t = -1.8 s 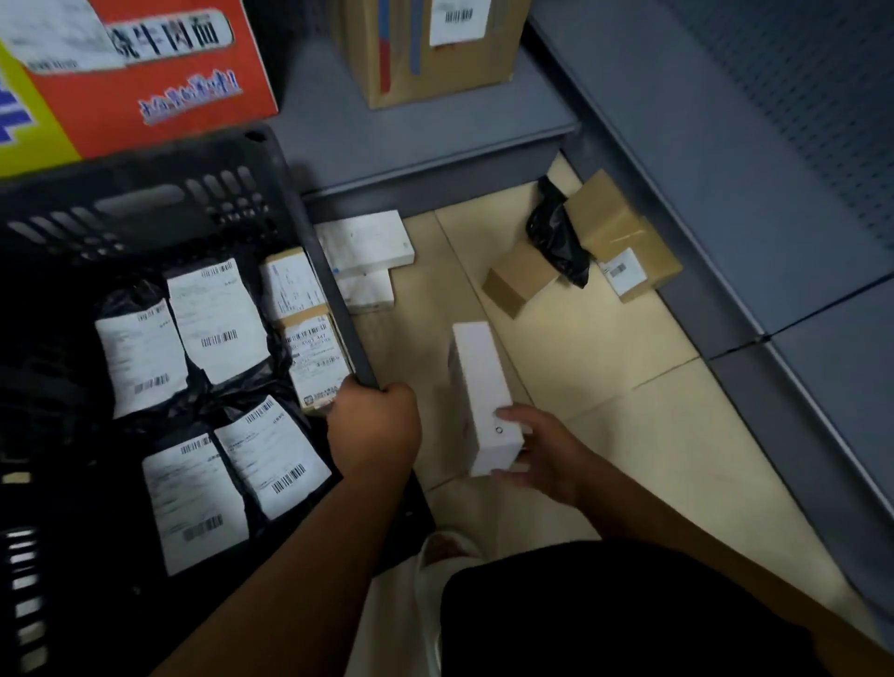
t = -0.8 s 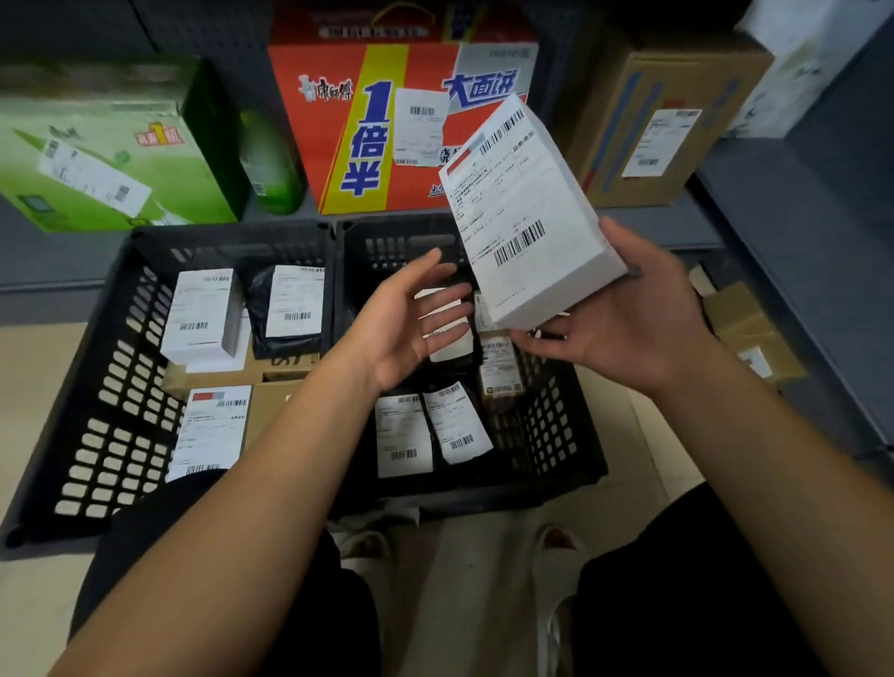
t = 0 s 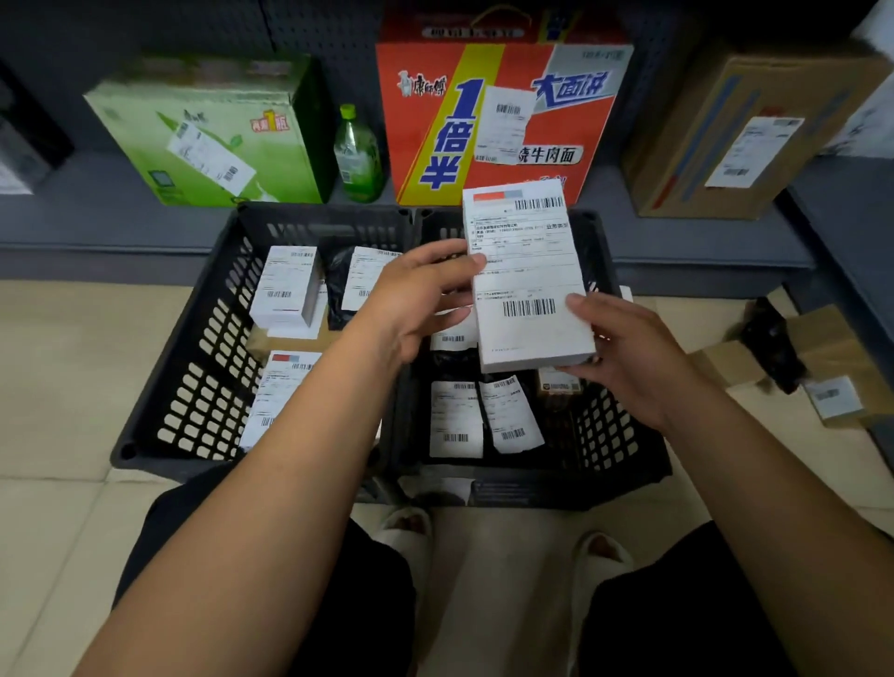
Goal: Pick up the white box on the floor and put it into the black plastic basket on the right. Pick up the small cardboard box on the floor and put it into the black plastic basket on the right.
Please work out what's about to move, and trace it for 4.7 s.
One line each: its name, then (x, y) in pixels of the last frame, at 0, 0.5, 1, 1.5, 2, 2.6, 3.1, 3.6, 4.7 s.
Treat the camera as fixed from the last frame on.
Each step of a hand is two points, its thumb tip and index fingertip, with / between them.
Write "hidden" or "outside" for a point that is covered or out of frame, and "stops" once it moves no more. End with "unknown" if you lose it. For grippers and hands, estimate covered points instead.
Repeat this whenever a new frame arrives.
thick white box with red-striped label: (527, 275) (585, 355) (501, 378) (481, 367) (450, 307) stops
small brown cardboard box: (745, 354) (745, 354) (745, 354) (745, 354) (745, 354) (745, 354) (745, 354) (745, 354) (729, 365)
left hand: (483, 258)/(474, 247) (401, 363)/(364, 336) (418, 333)/(388, 339) (392, 331)/(396, 348) (394, 328)/(398, 349) (393, 332)/(397, 350) (391, 333)/(387, 347) (652, 343)/(595, 327) (624, 359)/(625, 342)
right hand: (566, 303)/(552, 298) (612, 355)/(611, 357) (522, 372)/(522, 371) (495, 371)/(498, 377) (461, 326)/(464, 302) (448, 337)/(445, 302) (540, 284)/(539, 270) (744, 397)/(756, 391) (679, 375)/(696, 355)

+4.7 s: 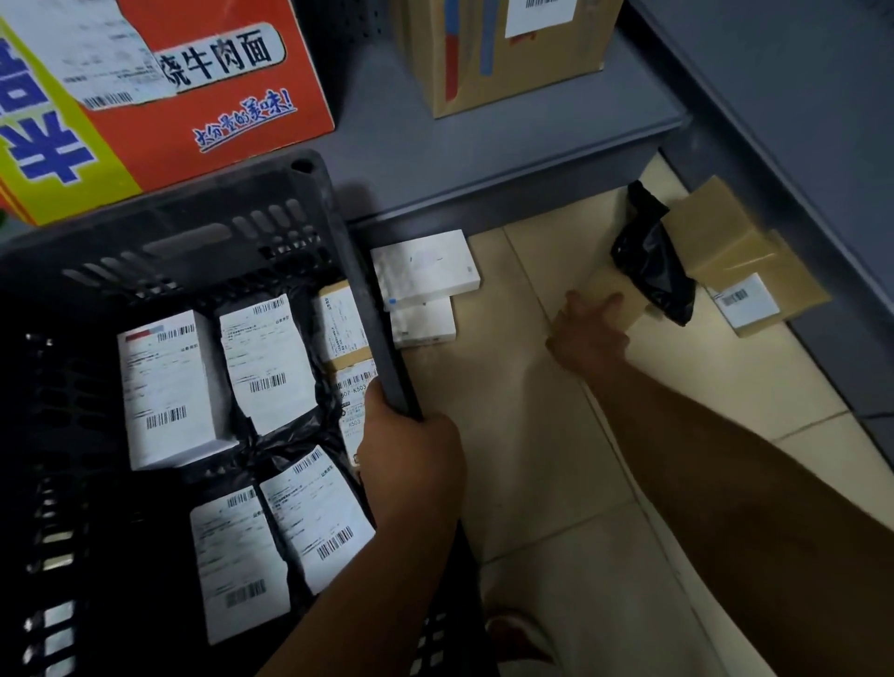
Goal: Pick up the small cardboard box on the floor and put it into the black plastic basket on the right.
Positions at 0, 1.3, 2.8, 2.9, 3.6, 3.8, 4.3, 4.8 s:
small brown cardboard box: (612, 299) hidden (322, 578) (355, 563) (386, 524) (390, 529) (402, 530) (402, 530)

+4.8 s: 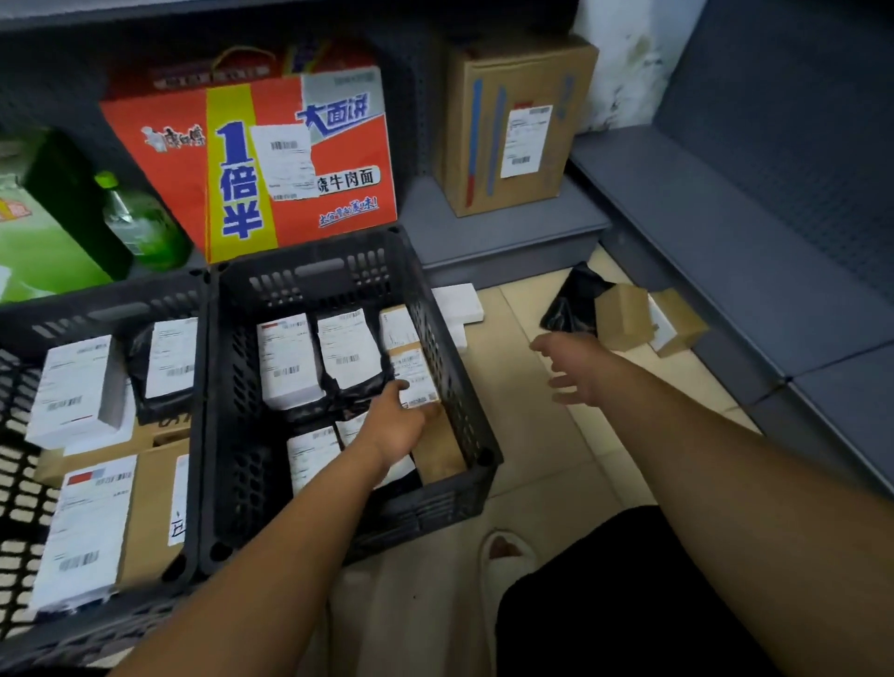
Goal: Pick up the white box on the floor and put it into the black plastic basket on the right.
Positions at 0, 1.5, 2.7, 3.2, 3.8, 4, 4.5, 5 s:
flat white box: (457, 303) (451, 298) (315, 213) (338, 231) (374, 295) (371, 380) (360, 437) (355, 435)
left hand: (440, 400)/(412, 381) (439, 327)/(435, 310) (290, 235)/(292, 204) (254, 268)/(222, 259) (223, 401)/(212, 422) stops
right hand: (526, 346)/(545, 349) (463, 303)/(463, 309) (340, 243)/(325, 170) (363, 247)/(359, 228) (393, 314)/(397, 292) (387, 386)/(398, 370) (380, 450)/(380, 435) (370, 451)/(374, 435)

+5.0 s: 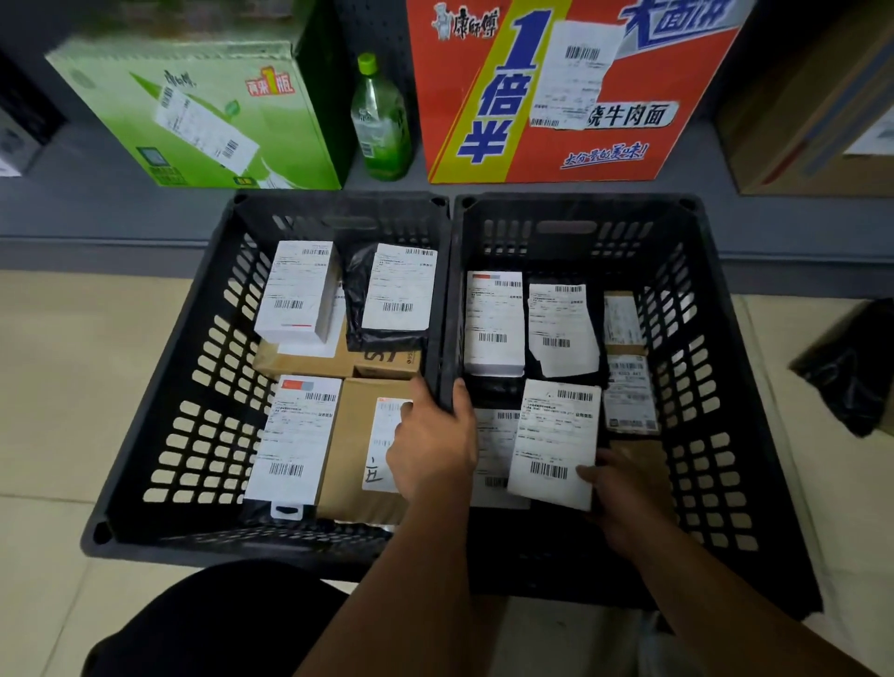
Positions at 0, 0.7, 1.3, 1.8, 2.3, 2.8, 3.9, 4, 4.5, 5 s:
flat white box: (555, 442) (564, 309) (554, 306) stops
flat white box: (710, 328) (710, 328) (710, 328) (710, 328) (710, 328) (710, 328) (710, 328) (707, 316) (708, 353) outside
left hand: (457, 381)/(428, 387) (459, 379)/(434, 388) (459, 379)/(435, 392) (458, 379)/(431, 390) (458, 382)/(427, 389) (720, 429)/(668, 400) (736, 379)/(739, 357) (735, 372)/(731, 351) (742, 369)/(721, 344) (794, 329)/(672, 316)
right hand: (575, 473)/(576, 450) (578, 332)/(590, 308) (569, 333)/(570, 294) (554, 350)/(550, 313) (705, 291)/(683, 278) outside (704, 396)/(704, 351) (680, 388)/(672, 339) (665, 407)/(675, 374) outside

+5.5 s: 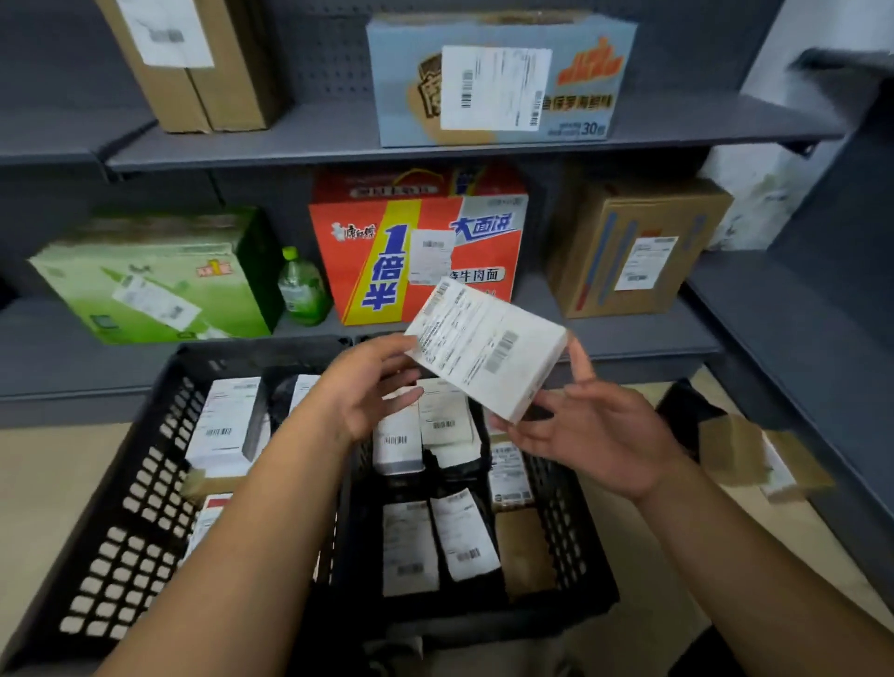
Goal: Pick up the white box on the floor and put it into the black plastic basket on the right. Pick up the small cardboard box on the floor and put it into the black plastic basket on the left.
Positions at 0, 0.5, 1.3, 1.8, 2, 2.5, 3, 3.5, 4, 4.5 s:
flat white box: (486, 348) (432, 402) (468, 519) (405, 536) (401, 535) stops
left hand: (417, 340)/(422, 342) (372, 391)/(375, 370) (368, 498)/(312, 483) (349, 499)/(321, 483) (349, 499)/(322, 481) (349, 500)/(321, 484) (349, 500)/(321, 484) (351, 503)/(321, 487) (512, 540)/(472, 496) (600, 491)/(542, 452)
right hand: (556, 393)/(554, 321) (483, 416)/(476, 412) (486, 526)/(499, 525) (425, 553)/(428, 553) (422, 553)/(422, 553) (410, 589)/(390, 516) (419, 586)/(389, 512) (448, 503)/(443, 470) (708, 555)/(715, 518) (737, 574)/(758, 558)

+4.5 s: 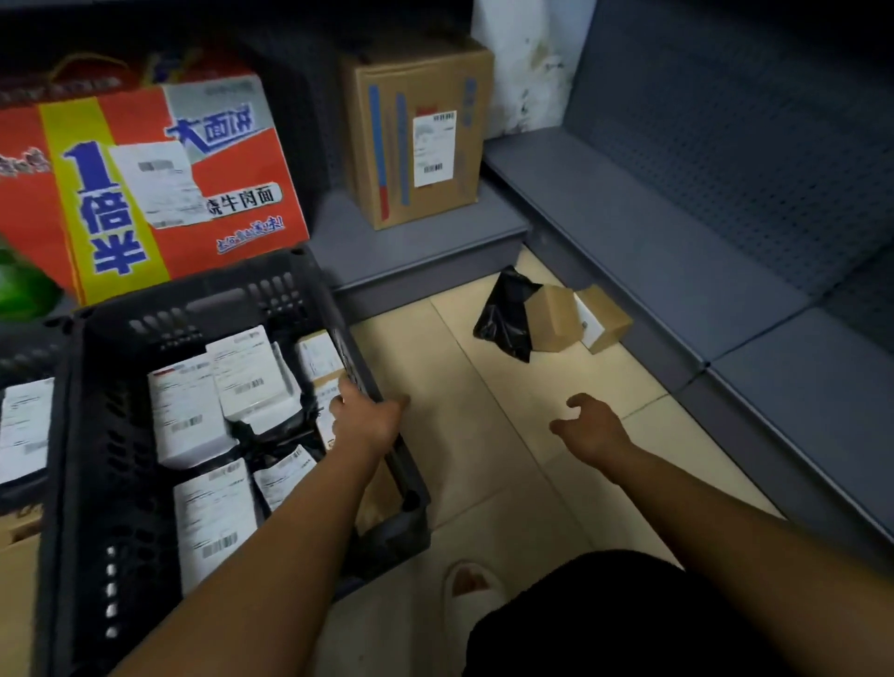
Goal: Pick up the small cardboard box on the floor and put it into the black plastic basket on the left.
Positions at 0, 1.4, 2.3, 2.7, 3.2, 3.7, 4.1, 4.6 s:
taped cardboard box with white label: (553, 318) (507, 314) (159, 365) (30, 417) outside (110, 381) (135, 348) outside
left hand: (405, 392)/(344, 373) (378, 374)/(351, 347) outside/(21, 361) outside outside outside (21, 378)/(22, 337) outside
right hand: (549, 423)/(568, 402) (512, 311)/(529, 325) (147, 440)/(187, 336) (97, 500)/outside outside/(38, 423) (116, 424)/(129, 404) (129, 388)/(141, 386) (51, 529)/(86, 511)

